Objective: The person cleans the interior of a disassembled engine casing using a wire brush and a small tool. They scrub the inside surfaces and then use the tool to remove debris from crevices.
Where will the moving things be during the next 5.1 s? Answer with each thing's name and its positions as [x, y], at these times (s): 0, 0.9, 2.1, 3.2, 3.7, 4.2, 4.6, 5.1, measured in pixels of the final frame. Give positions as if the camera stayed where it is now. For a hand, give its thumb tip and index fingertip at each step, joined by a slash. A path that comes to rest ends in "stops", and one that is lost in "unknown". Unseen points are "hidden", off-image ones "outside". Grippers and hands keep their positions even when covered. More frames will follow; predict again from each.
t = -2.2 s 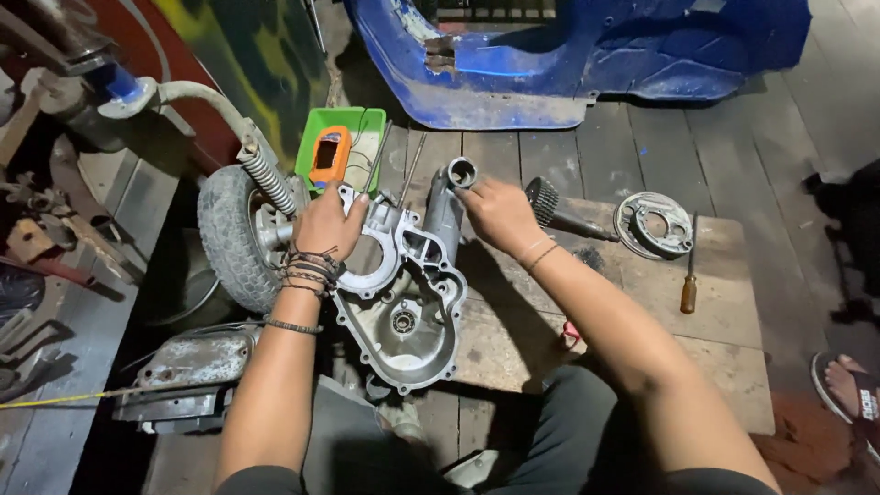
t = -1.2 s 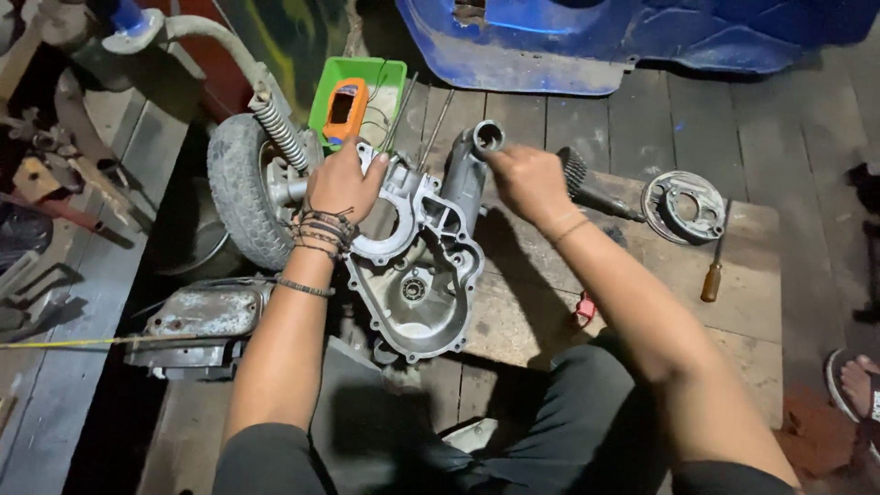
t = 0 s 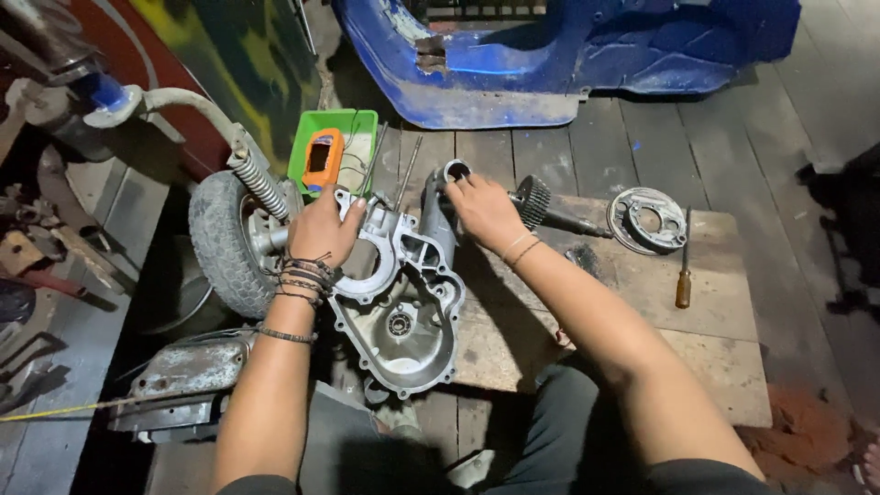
right hand: [457, 198]/[455, 196] [460, 202]/[457, 201] [484, 213]/[489, 211] [474, 167]/[474, 166] [491, 150]/[484, 155] [467, 168]/[477, 166] [474, 184]/[481, 179] [460, 172]/[472, 169]

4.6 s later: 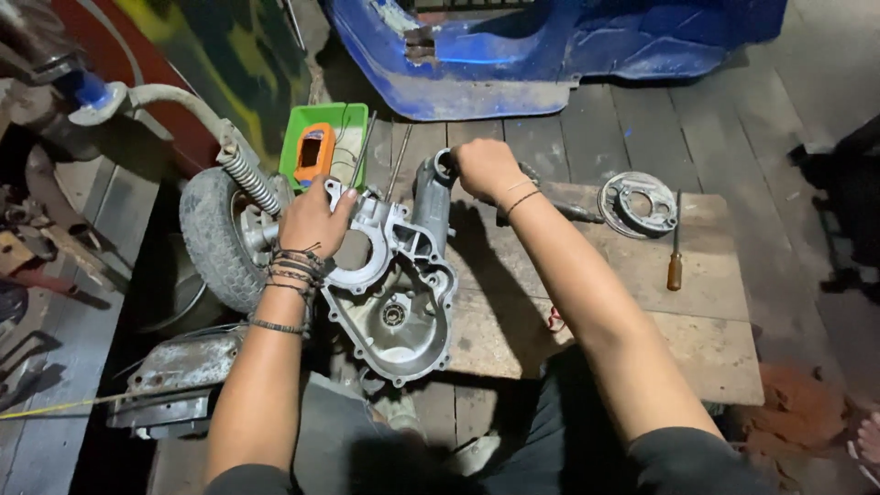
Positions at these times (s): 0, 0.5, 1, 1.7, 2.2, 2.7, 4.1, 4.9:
small dark metal scraping tool: [450, 159] [448, 160] [447, 161] [462, 153] [445, 158] hidden [465, 143] [452, 158]
right hand: [463, 174]/[469, 168] [448, 161]/[460, 158] [461, 171]/[465, 171] [460, 152]/[460, 163] [459, 151]/[457, 147] [451, 161]/[451, 158] [466, 153]/[471, 143] [457, 168]/[465, 157]

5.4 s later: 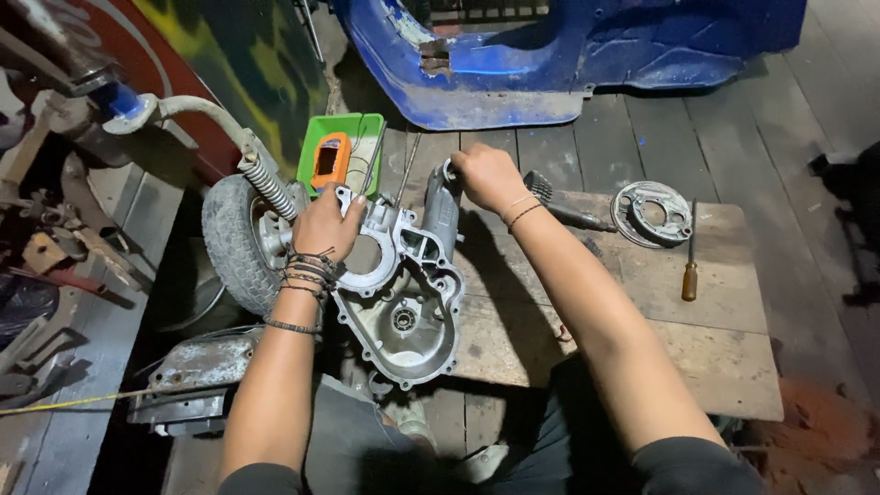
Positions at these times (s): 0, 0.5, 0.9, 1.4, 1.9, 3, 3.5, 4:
small dark metal scraping tool: [469, 159] [474, 153] [475, 142] [470, 146] [472, 169] [465, 161] [470, 170] [465, 163]
right hand: [463, 174]/[460, 169] [471, 168]/[480, 153] [475, 150]/[483, 144] [473, 150]/[479, 147] [469, 181]/[474, 183] [465, 174]/[473, 170] [467, 171]/[487, 176] [469, 164]/[479, 162]

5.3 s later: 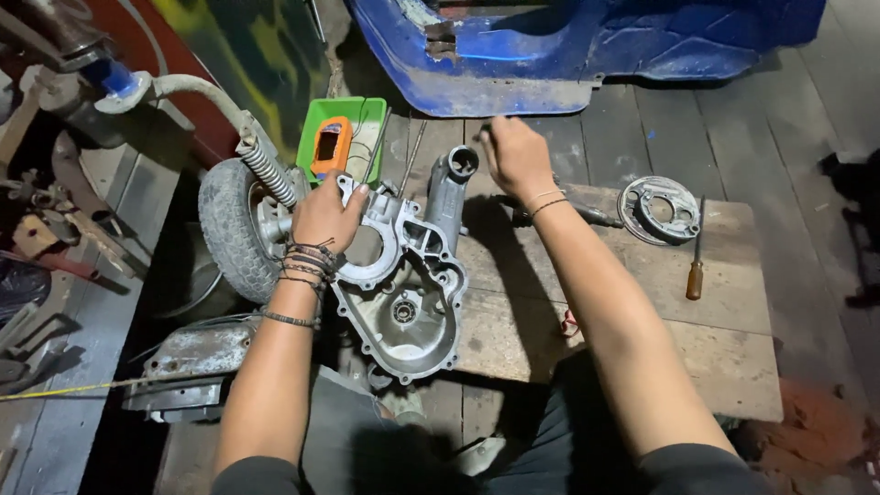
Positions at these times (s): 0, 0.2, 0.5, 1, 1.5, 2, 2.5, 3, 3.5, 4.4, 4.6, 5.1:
small dark metal scraping tool: [483, 132] [466, 158] [482, 120] [478, 141] [471, 163] [472, 159] [472, 156] [473, 152] [484, 143] [484, 144] [504, 129] [486, 136]
right hand: [480, 136]/[493, 137] [475, 162]/[481, 156] [486, 119]/[492, 118] [481, 141]/[489, 142] [474, 163]/[488, 159] [486, 131]/[493, 137] [469, 159]/[474, 154] [472, 158]/[482, 154] [480, 147]/[492, 147] [478, 153]/[488, 147] [496, 134]/[508, 133] [477, 136]/[497, 144]

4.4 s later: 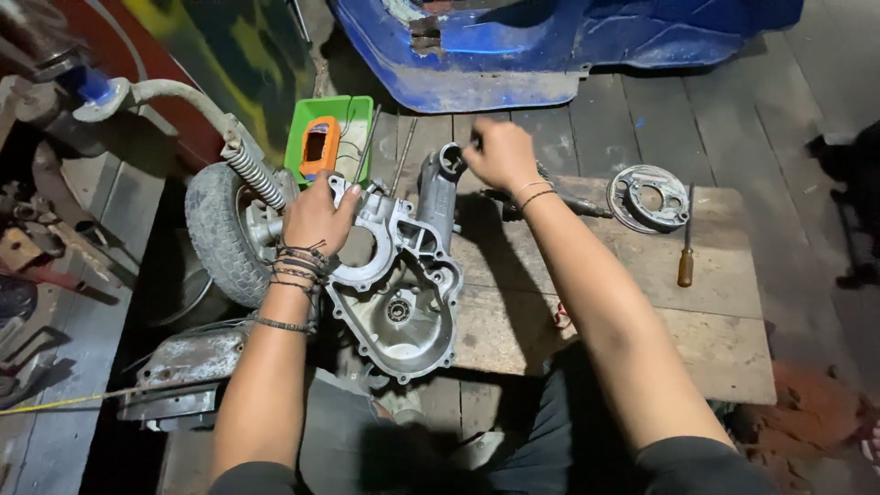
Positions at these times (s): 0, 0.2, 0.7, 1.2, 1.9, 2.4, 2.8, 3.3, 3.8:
small dark metal scraping tool: [473, 140] [493, 124] [474, 132] [474, 128] [476, 134] [480, 137] [483, 137] [502, 124] [500, 131]
right hand: [468, 149]/[477, 143] [485, 130]/[497, 128] [465, 132]/[486, 140] [465, 129]/[481, 139] [469, 132]/[488, 145] [473, 138]/[489, 148] [474, 139]/[488, 146] [500, 119]/[508, 134] [495, 122]/[500, 140]

